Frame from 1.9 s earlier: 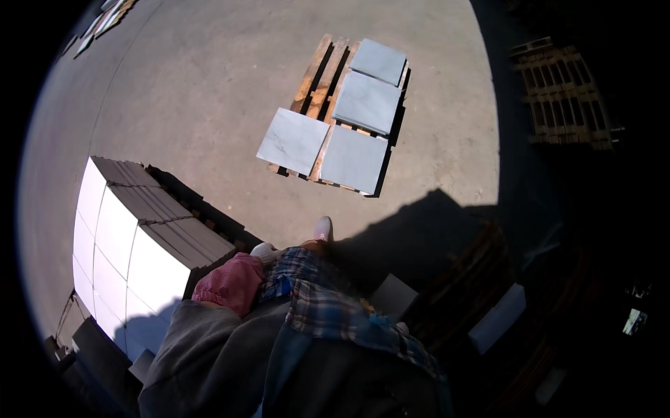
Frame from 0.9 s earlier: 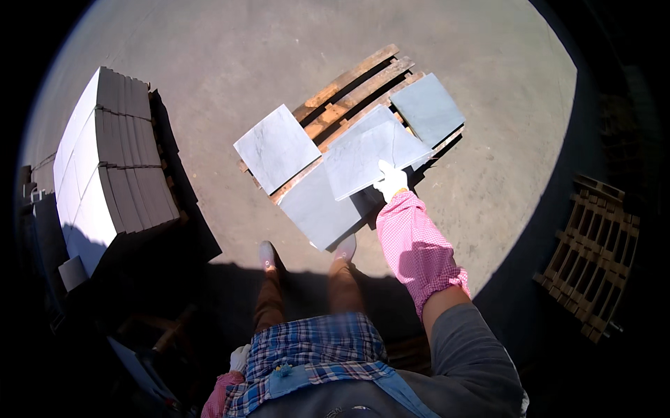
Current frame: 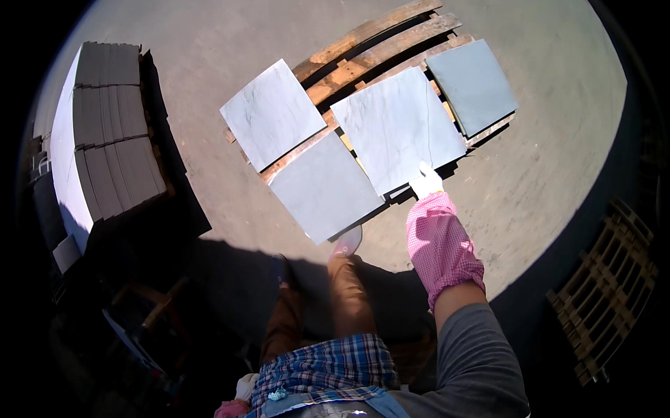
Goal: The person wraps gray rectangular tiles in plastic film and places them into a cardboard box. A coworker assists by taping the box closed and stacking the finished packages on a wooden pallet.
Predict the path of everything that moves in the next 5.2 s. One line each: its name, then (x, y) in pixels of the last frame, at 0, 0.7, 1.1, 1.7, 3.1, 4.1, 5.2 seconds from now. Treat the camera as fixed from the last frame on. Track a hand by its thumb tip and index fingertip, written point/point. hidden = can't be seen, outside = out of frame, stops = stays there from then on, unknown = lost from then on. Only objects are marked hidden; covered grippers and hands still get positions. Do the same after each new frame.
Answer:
white veined marble tile: (398, 129) (375, 129) (375, 129) (375, 129) hidden hidden hidden
left hand: (257, 374)/(259, 375) (254, 356)/(257, 356) (226, 348)/(232, 349) (206, 346)/(215, 344) (102, 309)/(106, 306) (98, 300)/(103, 299) (100, 347)/(104, 347)
right hand: (417, 167)/(413, 164) (390, 249)/(388, 244) (284, 275)/(285, 281) (201, 238)/(203, 245) (85, 279)/(87, 279) (73, 287)/(74, 283) (107, 334)/(111, 333)

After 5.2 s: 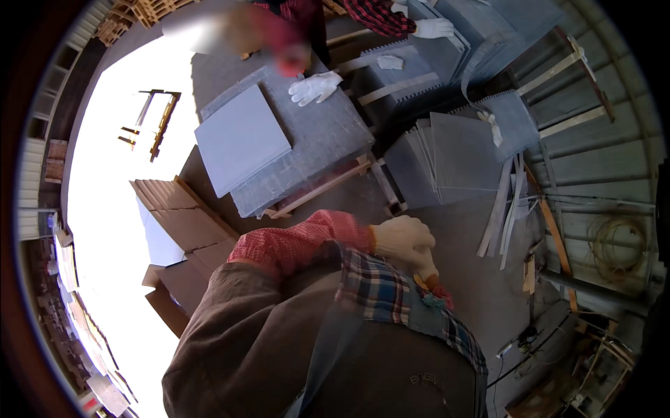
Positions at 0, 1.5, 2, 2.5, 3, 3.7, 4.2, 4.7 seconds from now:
gray square tile: (467, 155) (467, 155) (464, 149) (466, 147) (463, 155) (471, 152) (480, 142) (489, 145)
left hand: (420, 262)/(422, 249) (415, 190)/(409, 195) (439, 183)/(426, 185) (435, 183)/(429, 190) (441, 180)/(430, 187) (466, 174)/(455, 187) (500, 166)/(491, 177) (507, 167)/(499, 180)
right hand: (393, 250)/(393, 241) (446, 198)/(453, 188) (473, 146)/(483, 137) (435, 159)/(435, 141) (493, 188)/(496, 187) (499, 173)/(497, 181) (499, 167)/(495, 174) (507, 170)/(496, 179)

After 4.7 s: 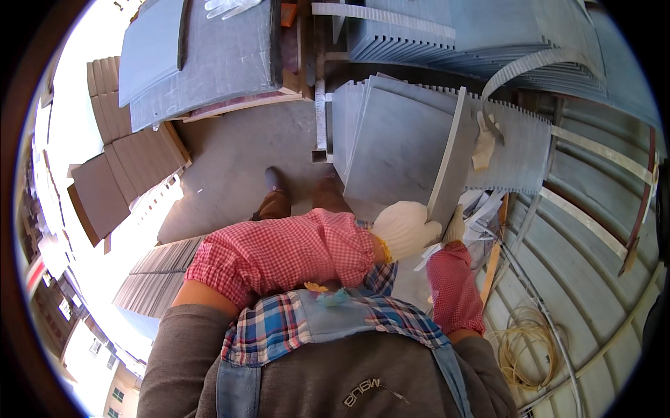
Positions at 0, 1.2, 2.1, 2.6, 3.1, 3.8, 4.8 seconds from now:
gray square tile: (451, 162) (214, 110) (133, 50) (135, 49) (134, 48) (143, 46) (135, 52)
left hand: (436, 224)/(415, 229) (198, 174)/(211, 172) (129, 106)/(120, 93) (131, 108)/(121, 91) (133, 107)/(122, 92) (141, 108)/(127, 99) (76, 190)/(80, 200)
right hand: (462, 202)/(443, 200) (333, 103)/(336, 117) (191, 21)/(205, 34) (185, 36)/(203, 43) (178, 50)/(195, 52) (178, 82)/(185, 54) (178, 100)/(182, 83)

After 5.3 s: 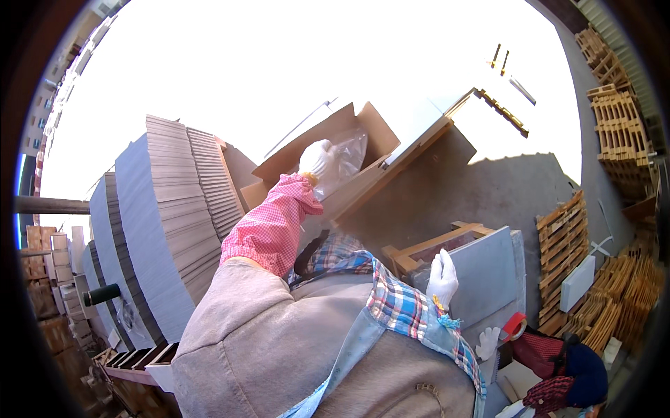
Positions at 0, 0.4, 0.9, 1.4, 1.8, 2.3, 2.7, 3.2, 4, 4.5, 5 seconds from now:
clear plastic film sheet: (345, 159) (359, 158) (353, 161) (398, 181) (409, 177) (420, 214) (457, 260) (479, 275) (517, 298) (536, 302) (538, 308)
left hand: (341, 149)/(334, 153) (347, 148)/(350, 153) (263, 133)/(267, 139) (301, 192)/(301, 186) (434, 218)/(435, 201) (353, 167)/(348, 166) (284, 190)/(284, 183) (475, 224)/(490, 206) (493, 235)/(490, 232) (503, 275)/(513, 271) (479, 291)/(501, 271)
right hand: (438, 261)/(443, 252) (376, 175)/(382, 170) (423, 176)/(416, 176) (459, 200)/(457, 198) (444, 204)/(444, 205) (473, 242)/(464, 242) (486, 286)/(481, 282) (481, 302)/(478, 299) (496, 310)/(492, 309) (495, 308)/(493, 308) (504, 311)/(509, 312)

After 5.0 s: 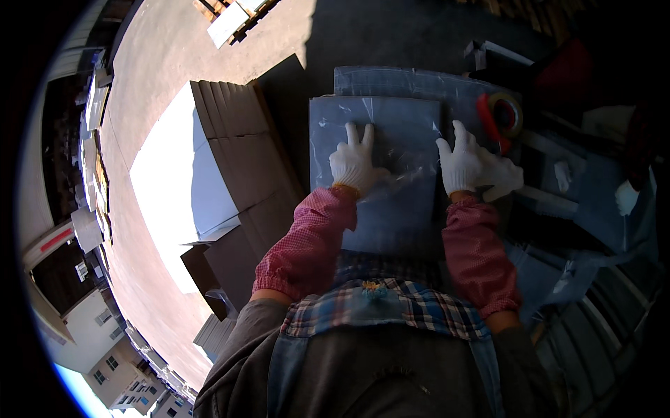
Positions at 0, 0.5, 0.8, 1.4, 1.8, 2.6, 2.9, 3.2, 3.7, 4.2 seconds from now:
clear plastic film sheet: (377, 155) (369, 171) (363, 184) (329, 207) (317, 208) (309, 269) stops
left hand: (383, 172)/(368, 127) (383, 175)/(368, 125) (379, 178)/(368, 124) (362, 176)/(359, 121) (344, 172)/(343, 115) (323, 171)/(324, 115) (315, 167)/(315, 120) (311, 167)/(313, 131) (310, 182)/(313, 134) (311, 184)/(310, 132)
right hand: (441, 137)/(451, 127) (390, 169)/(391, 167) (408, 193)/(408, 165) (414, 193)/(404, 134) (413, 192)/(409, 132) (415, 190)/(435, 151) (422, 197)/(444, 175) (424, 200)/(433, 178) (417, 217)/(437, 182) (389, 229)/(371, 217)

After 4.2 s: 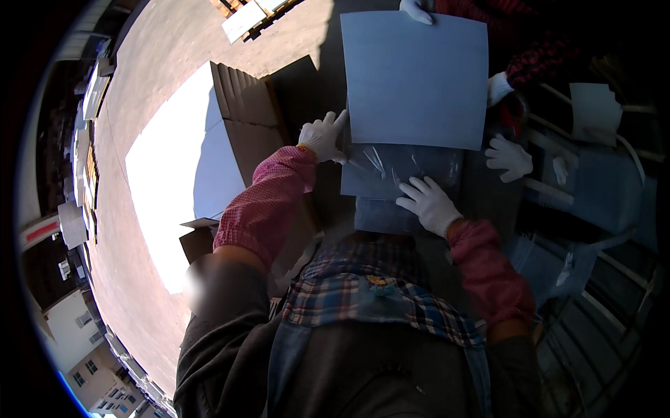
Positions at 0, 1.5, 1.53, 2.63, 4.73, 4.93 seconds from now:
clear plastic film sheet: hidden (216, 280) (216, 280) (218, 273) (387, 224) (395, 220)
left hand: (341, 161)/(345, 110) (354, 215)/(351, 205) (353, 215)/(349, 207) (204, 253)/(206, 251) (354, 205)/(353, 197) (357, 200)/(354, 196)
right hand: (419, 207)/(402, 194) (434, 222)/(439, 209) (433, 220)/(438, 207) (395, 219)/(396, 206) (433, 231)/(436, 233) (443, 216)/(440, 218)

